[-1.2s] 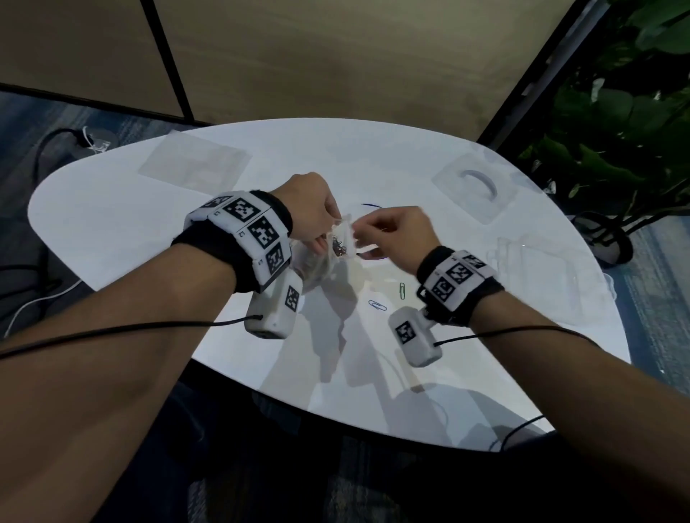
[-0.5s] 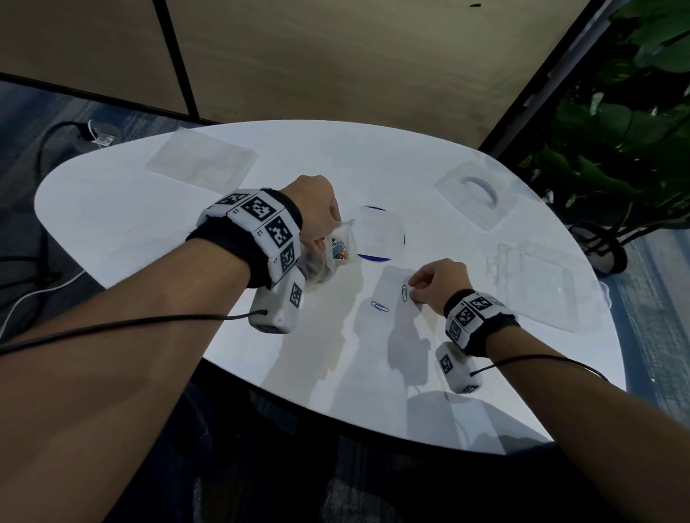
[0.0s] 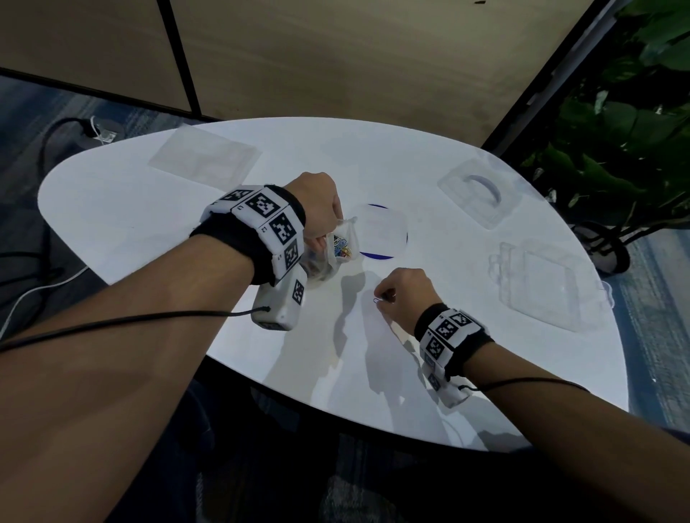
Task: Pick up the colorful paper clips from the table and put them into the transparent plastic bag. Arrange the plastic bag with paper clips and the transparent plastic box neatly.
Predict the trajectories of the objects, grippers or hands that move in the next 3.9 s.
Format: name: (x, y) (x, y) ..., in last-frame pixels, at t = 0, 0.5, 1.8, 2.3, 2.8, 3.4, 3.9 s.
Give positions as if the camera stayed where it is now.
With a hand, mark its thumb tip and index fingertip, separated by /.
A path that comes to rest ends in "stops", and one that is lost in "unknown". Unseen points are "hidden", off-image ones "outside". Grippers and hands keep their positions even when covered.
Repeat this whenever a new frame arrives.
transparent plastic bag of colorful paper clips: (332, 251) (334, 252) (334, 250) (317, 253) (327, 255) (337, 242) (328, 214)
left hand: (337, 221)/(343, 228) (339, 222)/(344, 226) (329, 212)/(345, 229) (330, 202)/(344, 216) (367, 226)/(359, 230) (312, 192)/(305, 197) (258, 201)/(246, 175)
right hand: (381, 302)/(377, 299) (387, 314)/(375, 311) (369, 237)/(358, 217) (341, 240)/(342, 243) (357, 236)/(355, 244) (374, 217)/(371, 221) (497, 286)/(536, 250)

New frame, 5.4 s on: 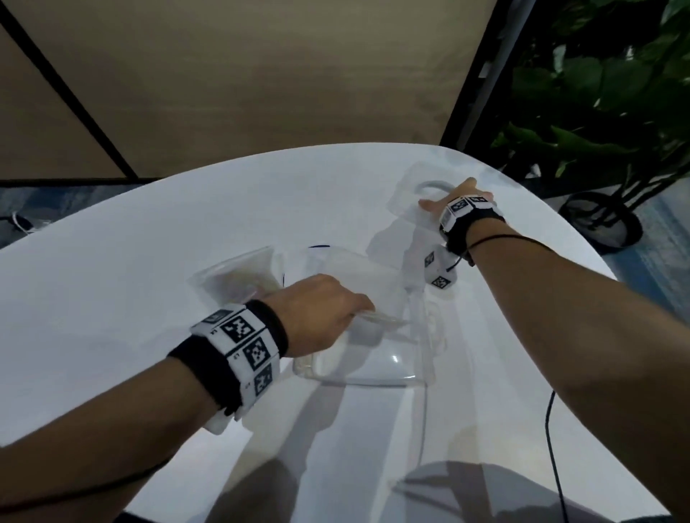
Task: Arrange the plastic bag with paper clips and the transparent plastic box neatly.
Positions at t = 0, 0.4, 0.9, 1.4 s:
clear box lid with handle: (428, 194) (448, 226) (406, 284) (368, 312)
flat translucent plastic tray: (361, 315) (382, 320) (364, 326) hidden
left hand: (350, 306)/(373, 309) (375, 312)/(395, 287) (293, 270)/(320, 258) (320, 320)/(301, 293)
right hand: (417, 200)/(463, 194) (459, 221)/(494, 215) (439, 282)/(446, 261) (399, 300)/(415, 284)

